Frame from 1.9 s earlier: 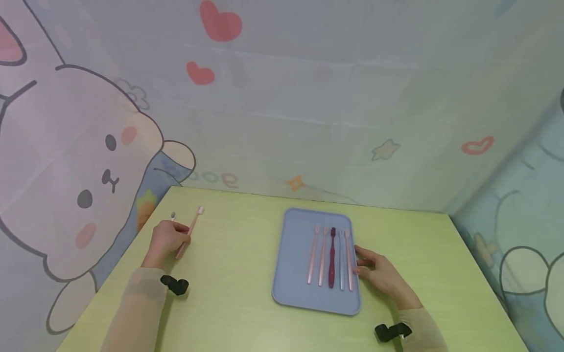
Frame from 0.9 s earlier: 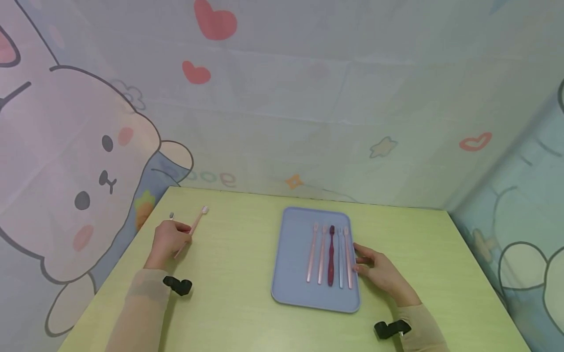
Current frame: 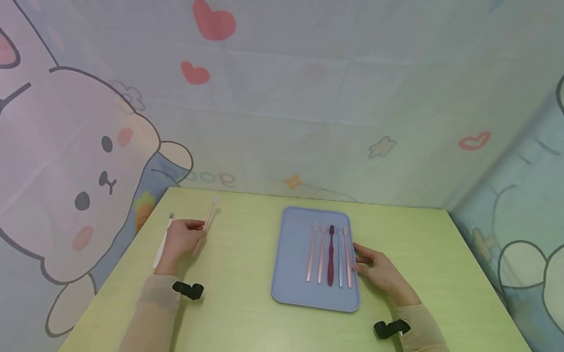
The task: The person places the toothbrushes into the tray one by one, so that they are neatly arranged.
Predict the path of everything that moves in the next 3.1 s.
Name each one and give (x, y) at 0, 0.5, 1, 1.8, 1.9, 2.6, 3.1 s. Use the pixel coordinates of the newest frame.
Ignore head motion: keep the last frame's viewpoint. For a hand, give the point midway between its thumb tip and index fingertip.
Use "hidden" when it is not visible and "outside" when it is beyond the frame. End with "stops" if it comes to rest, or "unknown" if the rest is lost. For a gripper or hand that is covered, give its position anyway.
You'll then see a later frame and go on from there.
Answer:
pink toothbrush: (205, 227) (227, 225) (240, 224) (253, 227) (254, 227) (269, 232) (278, 235)
left hand: (209, 224) (228, 223) (240, 224) (253, 225) (254, 225) (269, 229) (276, 234)

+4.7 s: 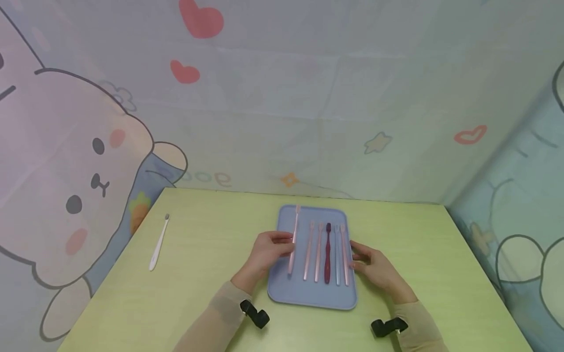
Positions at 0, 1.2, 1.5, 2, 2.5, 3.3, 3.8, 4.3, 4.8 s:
left hand: (291, 237) (295, 244) stops

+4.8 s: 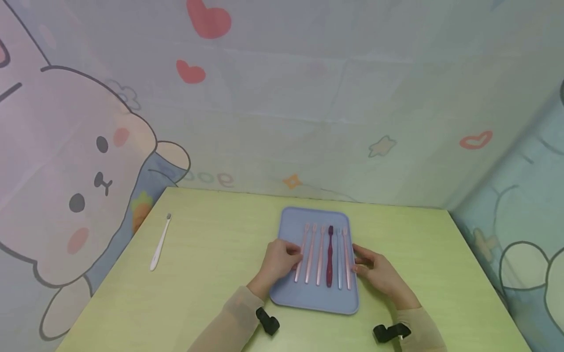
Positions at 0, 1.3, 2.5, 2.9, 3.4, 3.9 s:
left hand: (298, 249) (255, 230) (162, 242) stops

